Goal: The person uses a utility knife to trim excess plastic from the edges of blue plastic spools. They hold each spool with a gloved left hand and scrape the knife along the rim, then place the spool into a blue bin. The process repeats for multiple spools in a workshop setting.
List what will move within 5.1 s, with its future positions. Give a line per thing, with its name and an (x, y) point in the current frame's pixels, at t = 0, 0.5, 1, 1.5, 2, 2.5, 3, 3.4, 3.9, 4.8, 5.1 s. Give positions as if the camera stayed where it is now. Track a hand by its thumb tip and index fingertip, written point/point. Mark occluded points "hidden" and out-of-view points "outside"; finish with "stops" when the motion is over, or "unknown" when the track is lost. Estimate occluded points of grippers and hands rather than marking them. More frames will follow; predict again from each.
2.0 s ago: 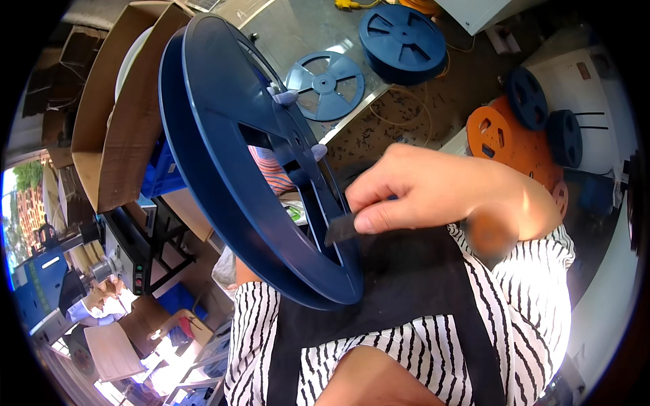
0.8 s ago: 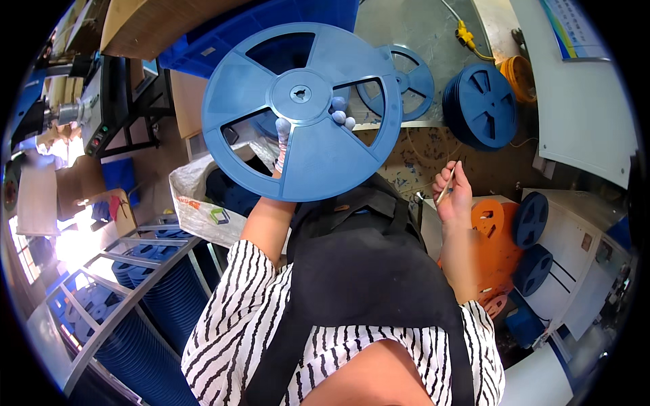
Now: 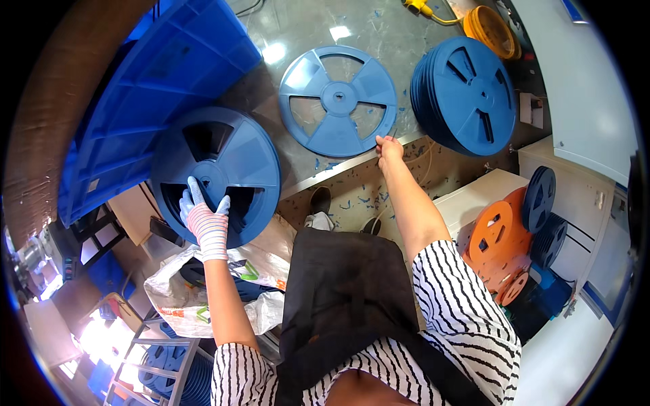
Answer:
utility knife: (387, 145) (477, 246) (445, 371) (394, 396) (395, 396) (388, 401) hidden hidden hidden outside outside
blue plastic spool: (211, 178) outside stops
blue plastic spool: (339, 98) (419, 167) (393, 371) outside outside outside outside (332, 388) outside outside outside
left hand: (224, 199)/(190, 176) (404, 179)/(343, 137) outside/(461, 322) outside/(429, 381) outside/(428, 359) outside/(417, 386) outside/(401, 349) outside/(407, 401) outside outside/(417, 386) (389, 386)/(400, 371)
right hand: (374, 135)/(382, 136) (454, 235)/(464, 232) (445, 374)/(448, 367) (402, 396)/(416, 389) (405, 398)/(412, 388) outside/(397, 401) outside/(397, 402) (466, 345)/(468, 357) (447, 349)/(450, 358) outside outside

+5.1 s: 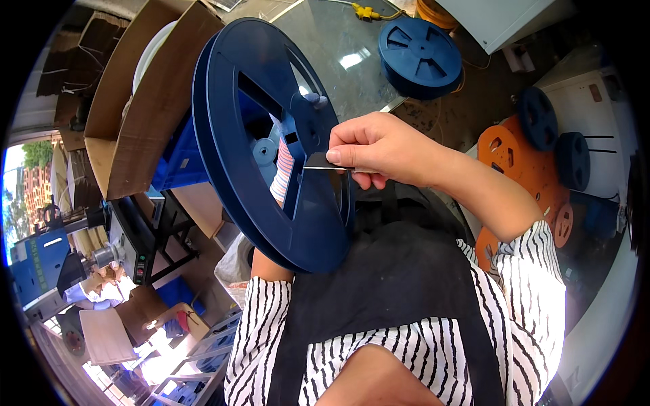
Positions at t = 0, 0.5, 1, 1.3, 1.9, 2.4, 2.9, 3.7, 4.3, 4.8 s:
utility knife: (327, 162) (332, 223) (345, 161) (441, 119) (433, 142) (420, 166) (440, 149) (456, 89) (437, 113) (406, 149)
blue plastic spool: (282, 142) (287, 152) (273, 150) (261, 141) (252, 154) (264, 154) stops
blue plastic spool: (420, 51) (420, 51) (420, 51) (420, 51) (420, 51) (420, 51) (420, 51) (420, 48) (412, 78) (403, 90)
left hand: (348, 152)/(315, 96) (346, 151)/(316, 101) (338, 153)/(307, 105) (253, 177)/(296, 121) (243, 164)/(276, 134) (276, 163)/(243, 155) (277, 173)/(243, 161) (386, 87)/(366, 62) (416, 94)/(368, 55) (401, 111)/(363, 66)
right hand: (328, 158)/(343, 171) (336, 205)/(362, 216) (348, 143)/(364, 166) (441, 94)/(434, 103) (431, 110)/(424, 117) (422, 135)/(417, 142) (446, 131)/(440, 136) (448, 80)/(455, 82) (460, 92)/(446, 102) (410, 142)/(418, 156)

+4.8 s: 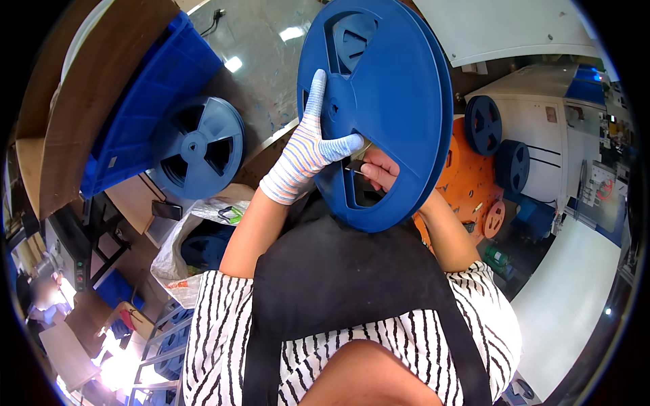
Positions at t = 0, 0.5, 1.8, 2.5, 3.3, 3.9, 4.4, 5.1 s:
utility knife: (357, 170) (350, 190) (371, 117) (375, 144) (385, 104) (399, 103) (369, 187) (398, 141)
blue plastic spool: (368, 112) (360, 113) (271, 113) (219, 255) (211, 242) stops
blue plastic spool: (353, 43) (353, 43) (353, 43) (353, 43) (379, 44) (384, 47) (299, 88) (251, 121)
left hand: (366, 144)/(326, 73) (349, 138)/(310, 71) (234, 143)/(311, 95) (214, 260)/(214, 257) (262, 235)/(248, 235) (279, 158)/(264, 141) (320, 106)/(311, 87) (233, 156)/(281, 98)
right hand: (363, 164)/(369, 177) (357, 185)/(359, 185) (358, 78)/(353, 98) (364, 112)/(362, 120) (387, 89)/(391, 94) (394, 91)/(399, 94) (361, 183)/(362, 173) (397, 128)/(392, 133)

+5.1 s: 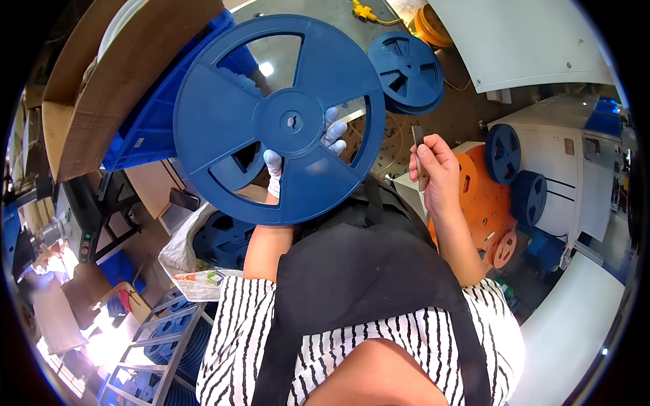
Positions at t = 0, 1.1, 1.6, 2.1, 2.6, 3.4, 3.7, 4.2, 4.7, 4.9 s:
utility knife: (419, 157) (417, 131) (408, 123) (442, 141) (376, 214) (382, 167) (329, 170) (334, 191) (395, 125) (391, 131)
blue plastic spool: (286, 121) (221, 242) stops
blue plastic spool: (405, 70) (404, 76) (400, 75) (388, 69) (300, 108) (291, 116) (294, 124) (287, 137) (286, 127) (288, 137)
left hand: (265, 151)/(315, 105) (233, 257)/(210, 267) (266, 218)/(240, 208) (368, 96)/(356, 90) (293, 129)/(326, 102) (280, 135)/(325, 108) (312, 150)/(327, 110) (312, 164)/(321, 124) (255, 143)/(324, 127) (253, 138)/(320, 132)
right hand: (419, 145)/(415, 149) (420, 112)/(422, 117) (413, 108)/(418, 113) (420, 134)/(429, 134) (378, 197)/(371, 195) (387, 165)/(386, 163) (341, 171)/(354, 168) (346, 193)/(360, 190) (396, 141)/(402, 136) (390, 150)/(389, 148)

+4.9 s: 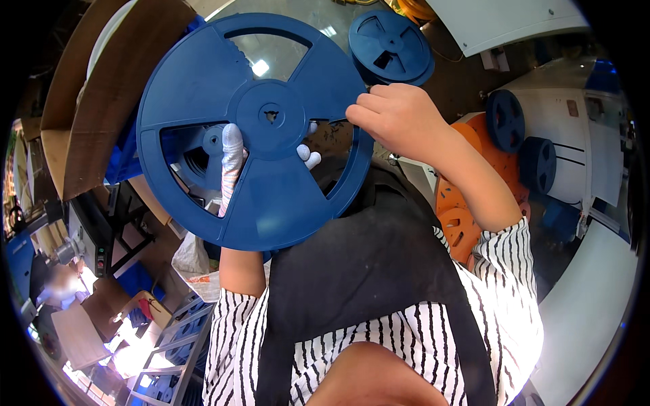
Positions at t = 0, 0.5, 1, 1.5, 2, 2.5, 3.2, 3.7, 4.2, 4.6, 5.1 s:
utility knife: (363, 97) (355, 114) (348, 129) (351, 128) (280, 135) (280, 162) (274, 170) (282, 199) (290, 231) (278, 195) (268, 192)
blue plastic spool: (266, 122) (267, 124) (248, 120) hidden hidden hidden hidden hidden hidden hidden hidden
left hand: (223, 126)/(291, 111) (229, 129)/(291, 112) (216, 139)/(275, 111) unknown
right hand: (368, 119)/(364, 116) (375, 126)/(370, 123) (369, 131)/(371, 125) (340, 115)/(349, 129) (289, 130)/(306, 135) (288, 156)/(308, 158) (284, 169)/(302, 166) (292, 199)/(309, 194) (300, 226)/(316, 219) (288, 193)/(307, 189) (306, 174)/(302, 181)

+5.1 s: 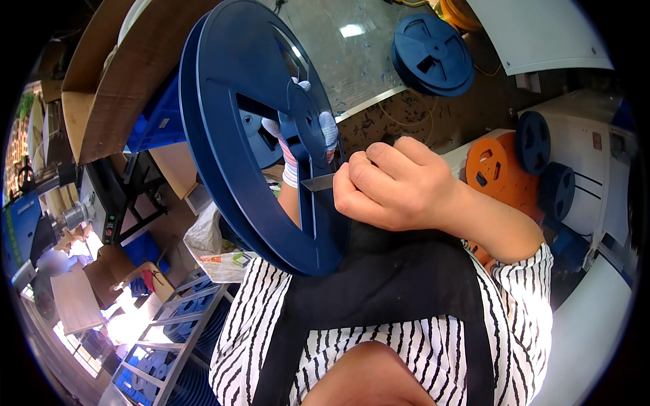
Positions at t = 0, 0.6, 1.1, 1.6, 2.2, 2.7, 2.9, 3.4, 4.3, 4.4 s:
utility knife: (320, 183) (323, 170) (322, 150) (323, 159) (422, 146) (439, 133) (438, 140) (446, 136) (445, 100) (447, 107)
blue plastic spool: hidden hidden hidden hidden hidden (274, 137) (269, 143) (240, 136) stops
right hand: (361, 170)/(358, 177) (356, 160)/(357, 171) (342, 155)/(347, 146) (341, 164)/(351, 160) (414, 105)/(409, 119) (439, 112)/(434, 117) (438, 113)/(430, 116) (443, 115)/(446, 116) (444, 86)/(449, 90) (444, 91)/(449, 95)

